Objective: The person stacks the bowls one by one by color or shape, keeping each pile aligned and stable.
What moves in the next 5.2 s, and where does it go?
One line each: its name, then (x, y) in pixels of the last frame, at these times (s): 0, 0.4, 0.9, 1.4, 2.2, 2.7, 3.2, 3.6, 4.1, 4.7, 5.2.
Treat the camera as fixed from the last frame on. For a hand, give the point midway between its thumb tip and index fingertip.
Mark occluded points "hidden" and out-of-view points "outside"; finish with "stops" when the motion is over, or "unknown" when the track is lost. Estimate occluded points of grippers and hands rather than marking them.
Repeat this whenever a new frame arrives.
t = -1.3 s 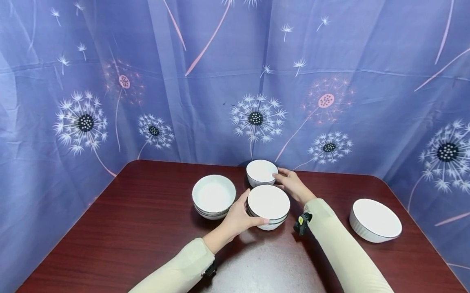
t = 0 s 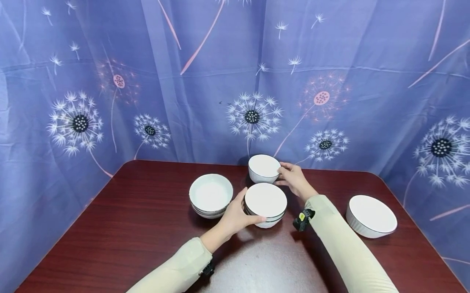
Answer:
white ribbed bowl with dark rim: (264, 168) (269, 165) (273, 165) (274, 166) (270, 181) (267, 189) (265, 193) (264, 194) (264, 196) stops
right hand: (281, 167) (287, 163) (292, 161) (292, 161) (288, 174) (285, 180) (282, 184) (282, 185) (283, 187) (284, 190) (293, 189)

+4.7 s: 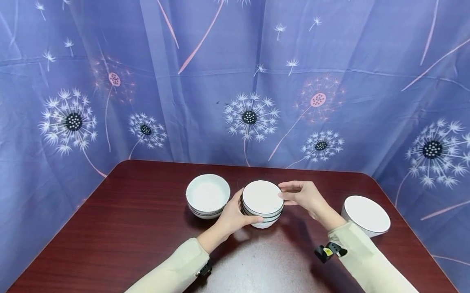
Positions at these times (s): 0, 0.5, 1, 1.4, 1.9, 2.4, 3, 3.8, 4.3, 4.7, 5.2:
white ribbed bowl with dark rim: (366, 216) (366, 216) (366, 216) (366, 216) (366, 216) (366, 216) (366, 216) (363, 216) (363, 215) (363, 214) (354, 207)
right hand: (281, 191) (290, 190) (310, 186) (333, 187) (355, 190) (376, 196) (385, 203) (385, 215) unknown

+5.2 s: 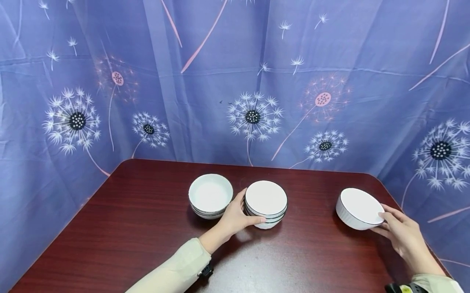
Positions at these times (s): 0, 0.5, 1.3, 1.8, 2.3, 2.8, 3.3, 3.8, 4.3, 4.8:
white ribbed bowl with dark rim: (361, 209) (350, 201) (334, 189) (328, 183) (318, 176) (303, 173) (290, 175) (279, 178) (271, 183) (268, 188)
right hand: (381, 210) (370, 202) (354, 186) (347, 179) (335, 172) (321, 166) (308, 168) (297, 170) (289, 173) (285, 177)

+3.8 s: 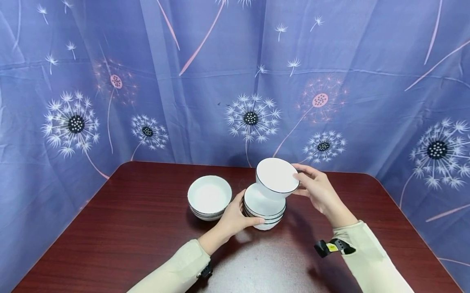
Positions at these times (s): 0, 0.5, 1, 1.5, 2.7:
white ribbed bowl with dark rim: (277, 179) (269, 184) (266, 189) (263, 192) hidden
right hand: (295, 170) (287, 173) (283, 177) (280, 180) unknown

